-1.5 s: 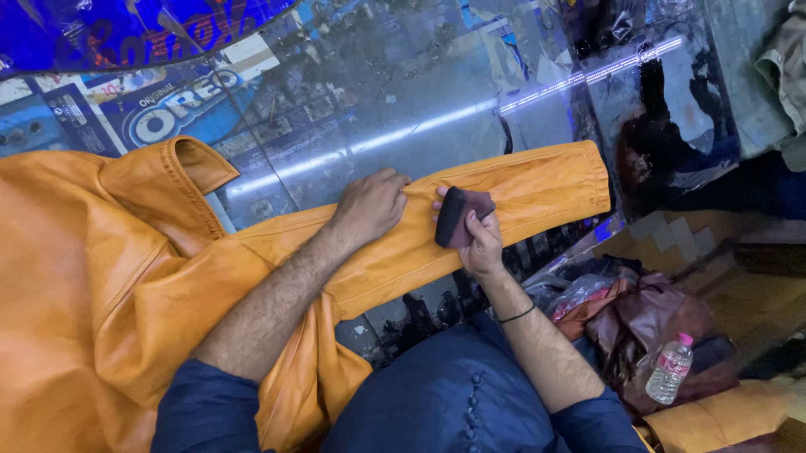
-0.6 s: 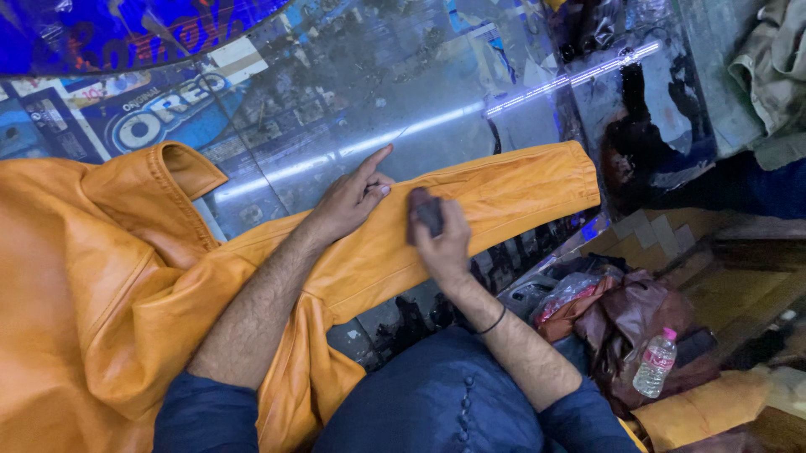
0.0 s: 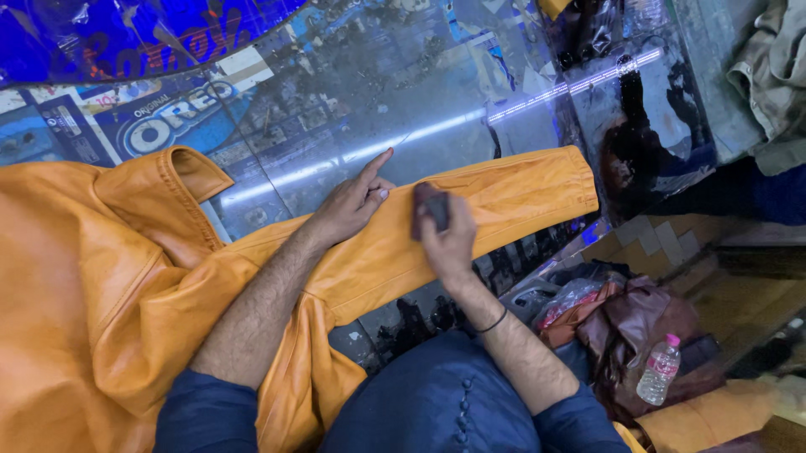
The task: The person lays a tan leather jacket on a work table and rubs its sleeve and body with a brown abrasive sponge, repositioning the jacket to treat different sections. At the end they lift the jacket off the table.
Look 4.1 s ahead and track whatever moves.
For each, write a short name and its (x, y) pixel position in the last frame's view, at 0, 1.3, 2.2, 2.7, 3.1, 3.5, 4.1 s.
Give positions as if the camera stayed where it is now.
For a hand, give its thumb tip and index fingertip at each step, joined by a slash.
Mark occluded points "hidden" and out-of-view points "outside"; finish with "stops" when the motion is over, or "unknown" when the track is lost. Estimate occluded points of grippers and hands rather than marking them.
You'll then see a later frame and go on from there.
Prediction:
tan leather jacket: (186, 292) (182, 312) (180, 312) (187, 298) (202, 303) (377, 241) (294, 258)
brown abrasive sponge: (429, 209) (377, 266) (420, 196) (511, 189) (502, 175) (425, 204) (430, 205)
left hand: (386, 193)/(387, 149) (356, 208)/(357, 148) (352, 209)/(354, 151) (348, 207)/(355, 161) (353, 202)/(356, 161) (339, 204)/(333, 172) (276, 249)/(258, 217)
right hand: (434, 212)/(445, 195) (412, 258)/(389, 242) (425, 225)/(405, 205) (515, 204)/(514, 183) (510, 184)/(511, 163) (423, 188)/(418, 171) (432, 191)/(427, 173)

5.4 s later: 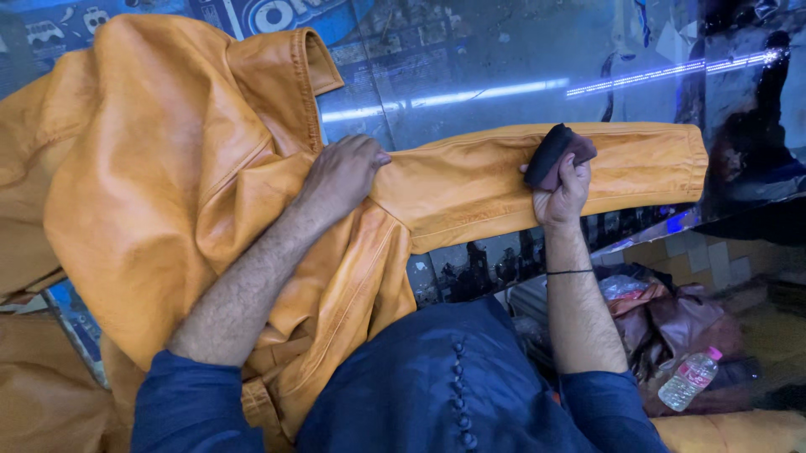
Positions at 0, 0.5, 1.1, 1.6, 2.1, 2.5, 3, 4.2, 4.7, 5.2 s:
tan leather jacket: (239, 216) (245, 208) (251, 200) (251, 202) (249, 202) (250, 204) (253, 202) (266, 232) stops
brown abrasive sponge: (558, 156) (548, 157) (514, 165) (480, 171) (448, 162) (486, 170) (493, 165) (422, 154) (386, 152) (420, 163)
left hand: (390, 164)/(375, 161) (412, 174)/(394, 157) (418, 155)/(409, 156) (411, 153)/(412, 148) (404, 148)/(409, 146) (404, 149)/(409, 146) (403, 160)/(396, 157) (339, 168)/(339, 137) (320, 164)/(340, 115) (320, 160)/(332, 104)
right hand: (574, 148)/(568, 130) (564, 154)/(560, 135) (533, 156)/(517, 131) (464, 181)/(474, 175) (449, 170)/(458, 156) (474, 179)/(485, 171) (485, 170)/(498, 154) (418, 176)/(417, 153) (386, 175)/(379, 148) (420, 177)/(420, 157)

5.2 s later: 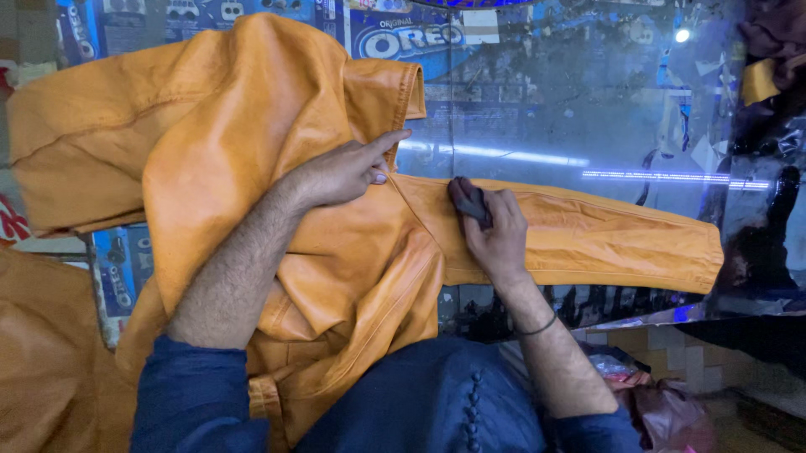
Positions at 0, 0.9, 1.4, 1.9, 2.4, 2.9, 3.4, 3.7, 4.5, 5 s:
tan leather jacket: (315, 226) (305, 214) (302, 216) (310, 223) (304, 232) (345, 248) (341, 244) (341, 247) (327, 243) (334, 227)
brown abrasive sponge: (469, 201) (459, 223) (434, 211) (480, 189) (440, 240) (474, 243) (463, 217) (488, 218) (559, 265) (517, 274)
left hand: (379, 176)/(405, 131) (430, 187)/(444, 147) (427, 175)/(432, 128) (390, 212)/(412, 173) (375, 196)/(385, 141) (453, 279)/(445, 262) (426, 278)/(428, 245) (427, 273)/(432, 262) (416, 286)/(419, 280) (408, 292)/(413, 283)
right hand: (465, 214)/(471, 196) (470, 222)/(480, 206) (453, 209)/(457, 185) (475, 211)/(481, 192) (455, 241)/(435, 231) (487, 244)/(481, 225) (468, 232)/(459, 213) (487, 235)/(483, 216) (572, 277)/(560, 255) (535, 292)/(523, 269)

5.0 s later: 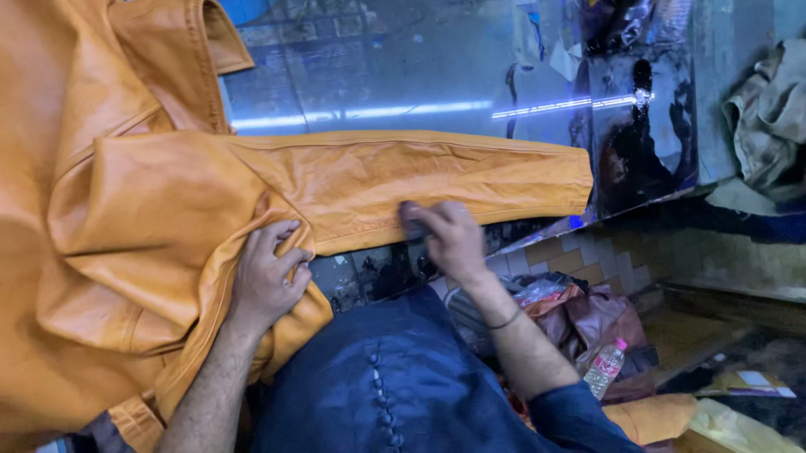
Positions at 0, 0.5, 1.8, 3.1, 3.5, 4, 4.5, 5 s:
tan leather jacket: (189, 214) (192, 185) outside (247, 180) stops
brown abrasive sponge: (414, 220) (631, 200) outside (605, 154) (567, 125) (608, 168) (616, 155) (579, 122)
left hand: (303, 265)/(305, 255) (270, 204)/(264, 171) outside (337, 201)/(316, 163) (465, 188)/(477, 150) (496, 209)/(509, 161) (501, 192)/(534, 166) (518, 182)/(526, 156)
right hand: (437, 234)/(418, 213) (614, 190)/(629, 188) outside (611, 147)/(617, 133) (588, 112)/(575, 102) (629, 167)/(614, 148) (634, 148)/(627, 130) (605, 116)/(574, 103)

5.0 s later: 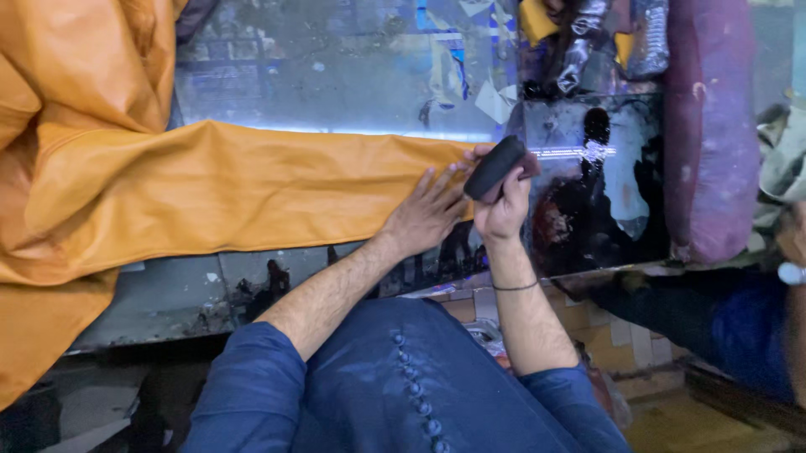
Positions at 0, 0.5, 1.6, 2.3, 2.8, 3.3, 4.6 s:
tan leather jacket: (113, 195) (40, 156) (32, 167) (49, 179) (260, 185) stops
brown abrasive sponge: (500, 169) (497, 142) (504, 146) (503, 146) (544, 208) (496, 153) (521, 161)
left hand: (454, 224)/(465, 197) (176, 173)/(117, 129) (91, 114)/(78, 122) (278, 176)/(262, 134) (469, 212)/(472, 166) (478, 209)/(470, 155) (477, 213)/(471, 156)
right hand: (526, 166)/(497, 148) (514, 137)/(503, 120) (527, 138)/(502, 131) (526, 136)/(497, 120) (543, 196)/(549, 184) (499, 166)/(506, 152) (512, 169)/(520, 160)

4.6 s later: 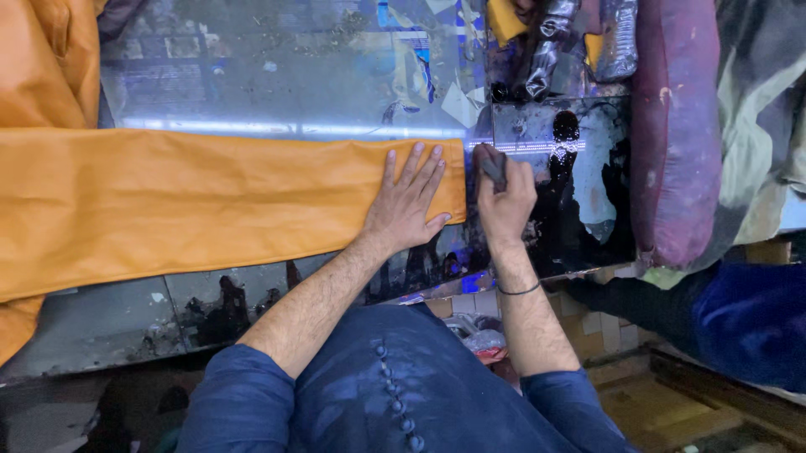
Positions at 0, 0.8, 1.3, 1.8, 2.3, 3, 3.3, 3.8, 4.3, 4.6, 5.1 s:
brown abrasive sponge: (490, 166) (583, 174) (570, 230) (539, 237) (565, 196) (545, 222) (520, 223) (379, 198) (418, 213) (428, 192) (394, 227)
left hand: (446, 218)/(440, 160) (440, 218)/(435, 162) (441, 217)/(436, 162) (443, 215)/(438, 160) (440, 211)/(435, 157) (343, 228)/(343, 177) (346, 235)/(340, 177) (344, 242)/(338, 177) (344, 242)/(340, 179) (346, 242)/(341, 180) (231, 256)/(225, 204)
right hand: (481, 174)/(489, 164) (579, 180)/(590, 177) (558, 233)/(563, 223) (546, 231)/(538, 215) (555, 211)/(557, 199) (549, 227)/(556, 216) (516, 230)/(527, 215) (416, 203)/(417, 179) (415, 233)/(416, 208) (438, 211)/(444, 192) (380, 248)/(380, 227)

